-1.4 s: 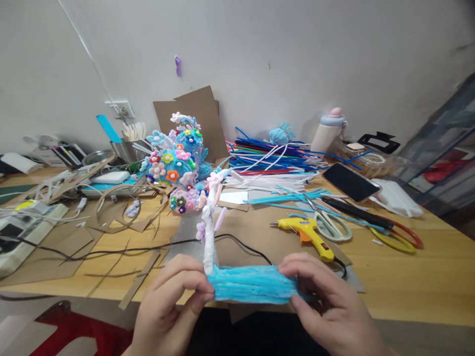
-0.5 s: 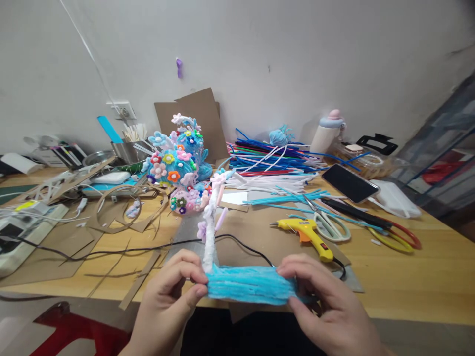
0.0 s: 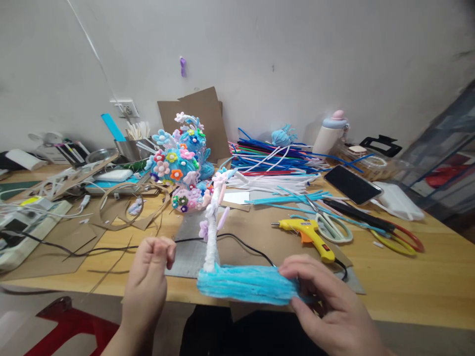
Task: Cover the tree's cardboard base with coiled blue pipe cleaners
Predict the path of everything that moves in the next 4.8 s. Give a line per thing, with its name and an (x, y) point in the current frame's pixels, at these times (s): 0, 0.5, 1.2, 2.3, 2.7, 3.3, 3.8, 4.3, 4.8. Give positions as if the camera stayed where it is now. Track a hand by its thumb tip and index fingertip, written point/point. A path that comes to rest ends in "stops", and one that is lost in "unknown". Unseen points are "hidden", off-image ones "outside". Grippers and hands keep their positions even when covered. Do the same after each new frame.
pipe cleaner tree with blue base: (236, 283) (238, 280) (235, 278) (239, 281) (237, 284) (246, 273) (253, 264) stops
short blue pipe cleaner piece: hidden hidden hidden hidden hidden (300, 283) (298, 276) (281, 284) (290, 287)
left hand: (163, 242)/(168, 261) (205, 288)/(206, 276) (198, 281)/(201, 274) (240, 287)/(250, 274) (246, 285)/(251, 282) (246, 273)/(254, 271) (250, 271)/(263, 267) (248, 268)/(262, 262) (251, 271)/(261, 273)
right hand: (293, 293)/(282, 278) (295, 289)/(283, 278) (286, 287)/(276, 275) (272, 298)/(262, 278) (265, 298)/(255, 278) (274, 278)/(265, 259) (286, 281)/(281, 253) (303, 306)/(295, 314) (314, 302)/(308, 310)

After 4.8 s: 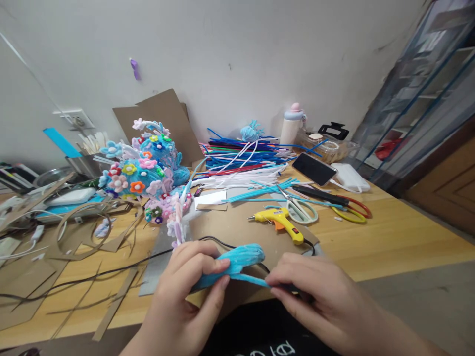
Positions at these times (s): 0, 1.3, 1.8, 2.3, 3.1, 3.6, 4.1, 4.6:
pipe cleaner tree with blue base: (223, 267) (228, 279) (223, 267) (211, 249) (224, 263) (229, 262) (229, 257) (230, 256)
white-handled scissors: (297, 206) (295, 204) (323, 192) (352, 306) (257, 275) (256, 263) (254, 255) (254, 255)
short blue pipe cleaner piece: (256, 281) (276, 287) (273, 280) (259, 240) (292, 284) (289, 261) (276, 249) (282, 247)
left hand: (218, 274)/(226, 275) (225, 296)/(237, 280) (216, 275)/(233, 269) (205, 257)/(209, 245) (224, 270)/(230, 255) (233, 271)/(241, 257) (234, 263)/(238, 250) (234, 262)/(239, 249)
right hand: (277, 289)/(272, 298) (297, 211)/(298, 206) (322, 200)/(315, 204) (356, 313)/(323, 271) (247, 303)/(258, 254) (256, 272)/(256, 254) (252, 266)/(252, 241) (250, 267)/(254, 238)

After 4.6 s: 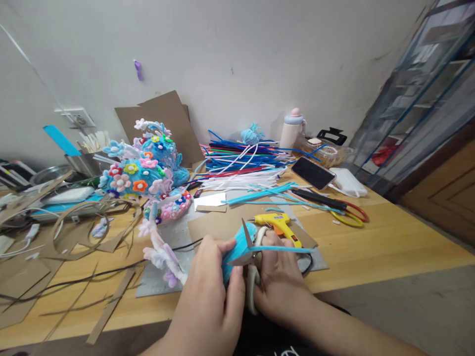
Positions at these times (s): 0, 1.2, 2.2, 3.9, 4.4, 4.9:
pipe cleaner tree with blue base: (230, 257) (222, 245) (234, 270) (233, 272) (237, 273) (237, 278)
white-handled scissors: (254, 257) (277, 209) (309, 203) stops
short blue pipe cleaner piece: (282, 249) (268, 223) (276, 205) stops
left hand: (234, 264)/(239, 250) (221, 259)/(227, 249) (226, 280)/(237, 268) (235, 280)/(240, 265) (239, 284)/(243, 268) (240, 287)/(244, 272)
right hand: (249, 269)/(253, 240) (266, 206)/(266, 215) (257, 282)/(240, 252) unknown

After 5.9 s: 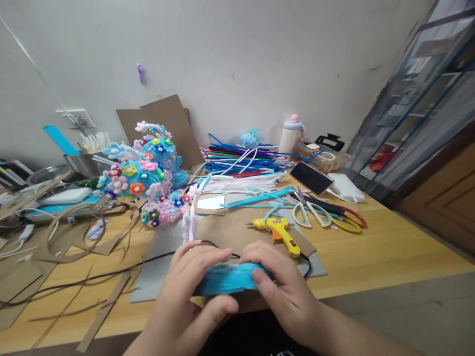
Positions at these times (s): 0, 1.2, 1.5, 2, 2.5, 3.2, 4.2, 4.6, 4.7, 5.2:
pipe cleaner tree with blue base: (224, 279) (228, 278) (226, 276) (226, 283) (227, 281) (230, 276) (229, 274) (215, 273) (215, 274) (214, 280)
left hand: (238, 305)/(231, 261) (220, 291)/(239, 286) (226, 291)/(237, 290) (221, 294)/(238, 288) (227, 290)/(241, 285) (230, 285)/(243, 281) (218, 284)/(211, 270) (203, 292)/(199, 281) (206, 291)/(202, 280) (211, 291)/(208, 281)
right hand: (252, 273)/(238, 271) (248, 283)/(235, 273) (245, 285)/(233, 278) (238, 312)/(224, 277) (243, 292)/(230, 280) (243, 285)/(232, 276) (279, 275)/(261, 260) (260, 263)/(250, 241) (252, 278)/(242, 249) (227, 285)/(221, 269)

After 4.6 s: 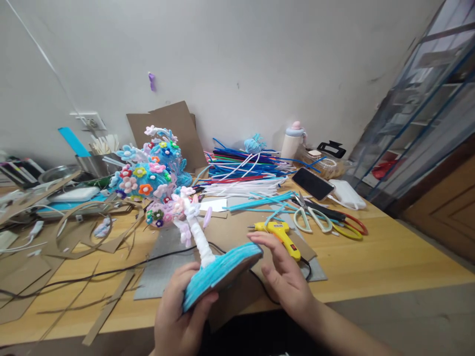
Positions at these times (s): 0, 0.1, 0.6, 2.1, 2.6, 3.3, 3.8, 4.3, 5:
yellow hot glue gun: (278, 232) (278, 232) (278, 232) (278, 234) (288, 219) (297, 279) (296, 293) (298, 292) (302, 288)
left hand: (206, 289)/(203, 278) (209, 288)/(205, 277) (214, 288)/(212, 278) (201, 287)/(218, 272) (210, 277)/(216, 272) (206, 276)/(214, 273) (205, 281)/(214, 276) (202, 284)/(211, 277) (199, 281)/(207, 279)
right hand: (261, 263)/(252, 242) (254, 276)/(245, 248) (230, 281)/(225, 266) (281, 225)/(286, 221) (293, 234)/(298, 223) (292, 300)/(278, 287) (289, 304)/(285, 313) (284, 304)/(286, 315) (286, 297)/(286, 305)

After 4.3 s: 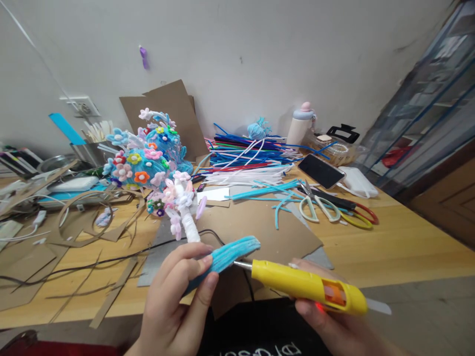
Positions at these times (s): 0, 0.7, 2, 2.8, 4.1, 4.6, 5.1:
yellow hot glue gun: (307, 286) (312, 280) (314, 278) (313, 273) (290, 223) stops
left hand: (203, 277)/(212, 271) (199, 274)/(207, 272) (196, 275)/(207, 271) (192, 272)/(201, 269) (194, 273)/(203, 270) (194, 270)/(204, 267) (199, 267)/(218, 243)
right hand: (292, 301)/(295, 311) (293, 291)/(293, 298) (299, 290)/(296, 299) (295, 279)/(301, 291) (299, 201)/(304, 211) (276, 195)/(274, 189) (305, 214)/(301, 218)

